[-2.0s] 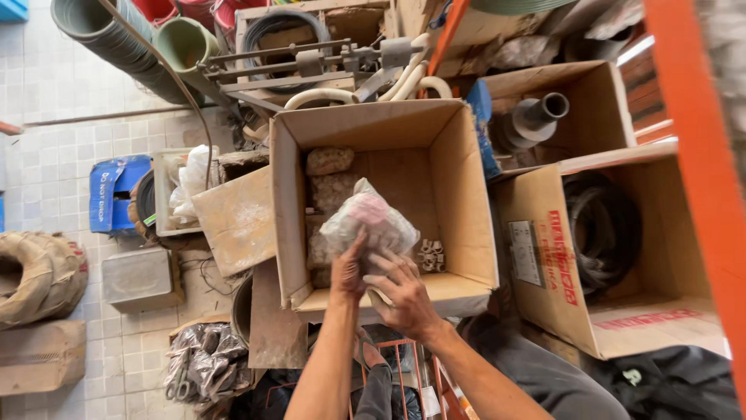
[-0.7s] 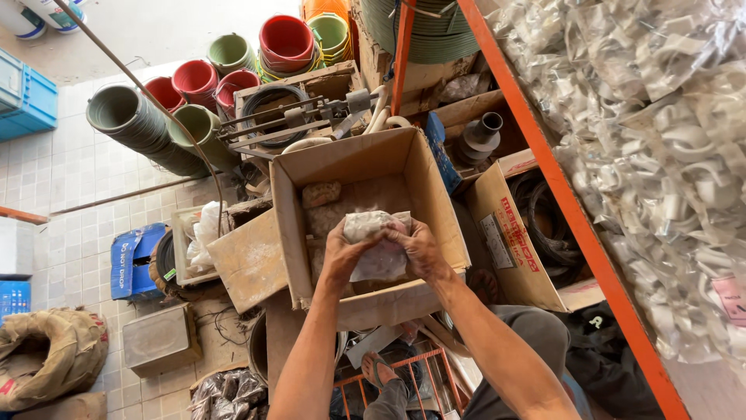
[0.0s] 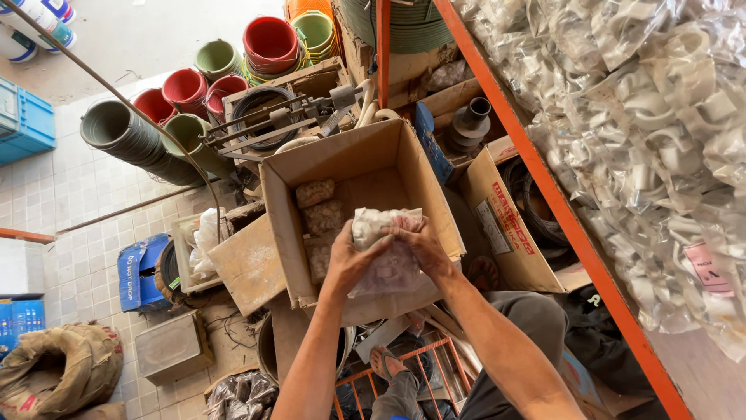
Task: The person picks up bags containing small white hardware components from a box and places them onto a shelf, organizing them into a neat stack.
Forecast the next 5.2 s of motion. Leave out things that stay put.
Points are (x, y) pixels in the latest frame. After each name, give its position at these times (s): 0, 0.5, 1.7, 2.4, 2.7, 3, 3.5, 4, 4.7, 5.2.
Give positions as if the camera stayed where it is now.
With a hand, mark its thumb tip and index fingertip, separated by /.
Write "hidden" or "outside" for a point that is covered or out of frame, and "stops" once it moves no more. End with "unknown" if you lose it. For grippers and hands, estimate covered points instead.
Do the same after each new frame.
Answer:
clear bag of white clips with pink label: (387, 245) (387, 237) (386, 189) outside outside outside outside outside outside outside
left hand: (398, 245)/(382, 234) (400, 261)/(385, 244) (381, 244)/(373, 218) outside outside outside outside outside outside (586, 53)/(530, 8)
right hand: (372, 245)/(381, 241) (384, 237)/(390, 228) (406, 231)/(396, 186) outside outside outside outside outside outside outside

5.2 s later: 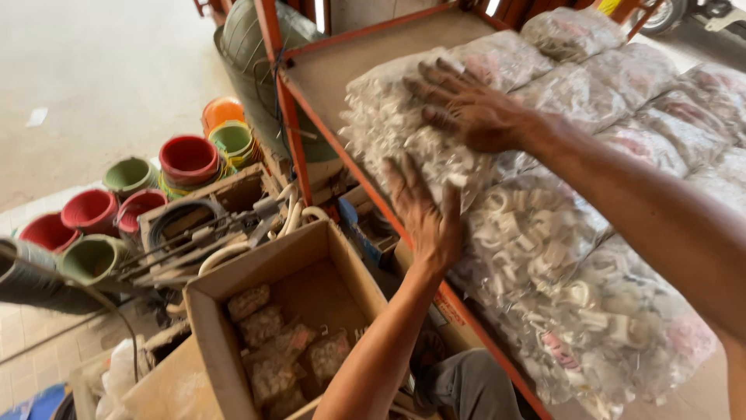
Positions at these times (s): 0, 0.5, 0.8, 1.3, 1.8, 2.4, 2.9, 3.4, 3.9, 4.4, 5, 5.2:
clear bag of white clips with pink label: (262, 325) (262, 325) (262, 325) (262, 325) (262, 325) (262, 325) (268, 322) (281, 348) (306, 330) (306, 342) (313, 348) (315, 356)
torn clear bag of white clips: (286, 348) (286, 348) (286, 348) (297, 347) (319, 341) (321, 276) stops
left hand: (442, 195)/(399, 161) (283, 346)/(270, 346) (292, 390)/(282, 401) outside outside (289, 395)/(279, 399) (288, 388)/(274, 392) (288, 346)/(286, 349) (307, 340)/(302, 339) (315, 340)/(300, 336) (311, 332)/(312, 340) (317, 337)/(313, 346)
right hand: (425, 121)/(406, 86) (251, 227)/(274, 216) (294, 349)/(286, 334) (304, 331)/(315, 330) (316, 318)/(321, 318) (309, 321)/(312, 326) (277, 325)/(286, 308) (311, 373)/(307, 367) (308, 337)/(315, 330) (309, 349)/(315, 340) (322, 331)/(325, 340) (316, 341)/(325, 346)

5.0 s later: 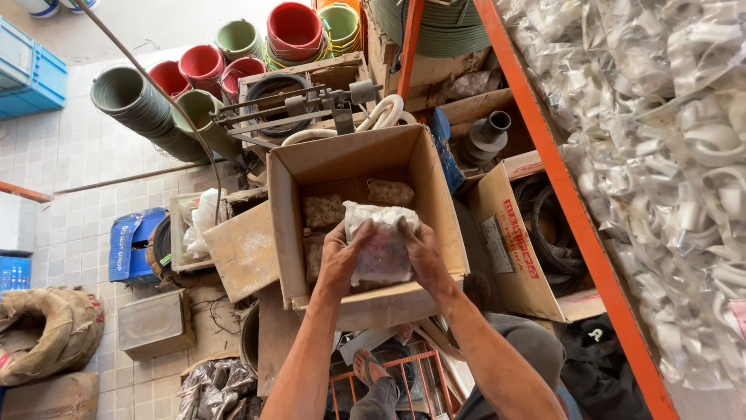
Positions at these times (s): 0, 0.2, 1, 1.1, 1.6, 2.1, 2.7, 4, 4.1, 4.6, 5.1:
clear bag of white clips with pink label: (380, 241) (380, 249) (368, 246) (359, 246) (370, 254) (363, 255) (387, 244) outside outside outside outside
left hand: (381, 225)/(380, 234) (386, 233)/(378, 241) (382, 252)/(367, 245) (371, 247)/(358, 241) (388, 271)/(367, 252) (382, 278)/(369, 263) (390, 286)/(383, 246) outside outside outside outside
right hand: (391, 230)/(391, 240) (383, 237)/(389, 246) (386, 237)/(390, 233) (360, 265)/(371, 252) (378, 275)/(382, 256) (377, 271)/(385, 263) (392, 255)/(397, 237) outside outside outside outside

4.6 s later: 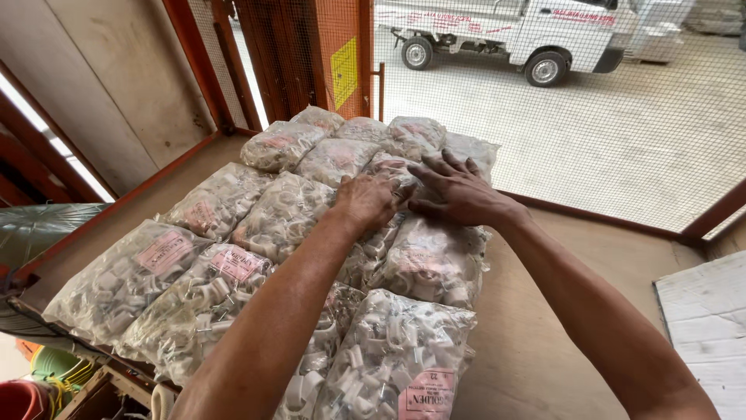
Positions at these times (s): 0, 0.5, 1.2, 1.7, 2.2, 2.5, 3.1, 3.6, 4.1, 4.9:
left hand: (398, 210)/(397, 199) (428, 245)/(391, 190) (421, 240)/(388, 193) (342, 316)/(315, 272) outside outside outside outside outside outside
right hand: (414, 209)/(413, 168) (408, 215)/(410, 179) (400, 202)/(404, 178) (412, 196)/(411, 165) outside outside outside outside outside outside

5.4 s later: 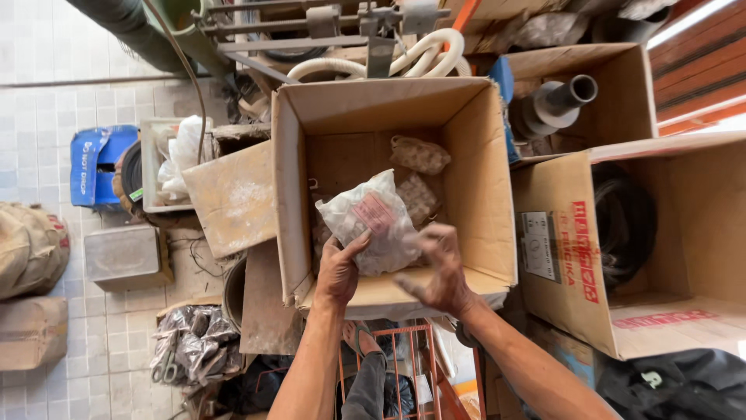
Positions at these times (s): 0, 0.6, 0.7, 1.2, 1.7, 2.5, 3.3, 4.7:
clear bag of white clips with pink label: (371, 224) (438, 268) (448, 272) (467, 302) (494, 338) outside hidden hidden
left hand: (375, 236)/(368, 224) (440, 257)/(422, 236) (444, 255)/(427, 235) (468, 303)/(446, 270) (484, 318)/(463, 278) (539, 291)/(535, 256) unknown
right hand: (394, 275)/(408, 242) (426, 244)/(429, 238) (433, 240)/(436, 235) (447, 275)/(457, 259) (482, 287)/(486, 285) outside/(729, 277) unknown

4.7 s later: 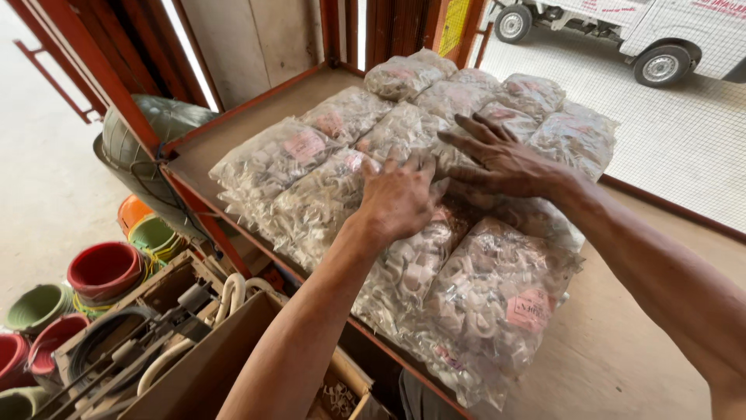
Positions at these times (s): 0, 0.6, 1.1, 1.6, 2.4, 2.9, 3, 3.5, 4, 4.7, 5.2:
small bag of white clips with pink label: hidden hidden outside outside outside outside outside outside (265, 386) (258, 397) (258, 397)
small clear bag of white clips: hidden hidden outside outside (273, 397) (262, 387) (259, 393) stops

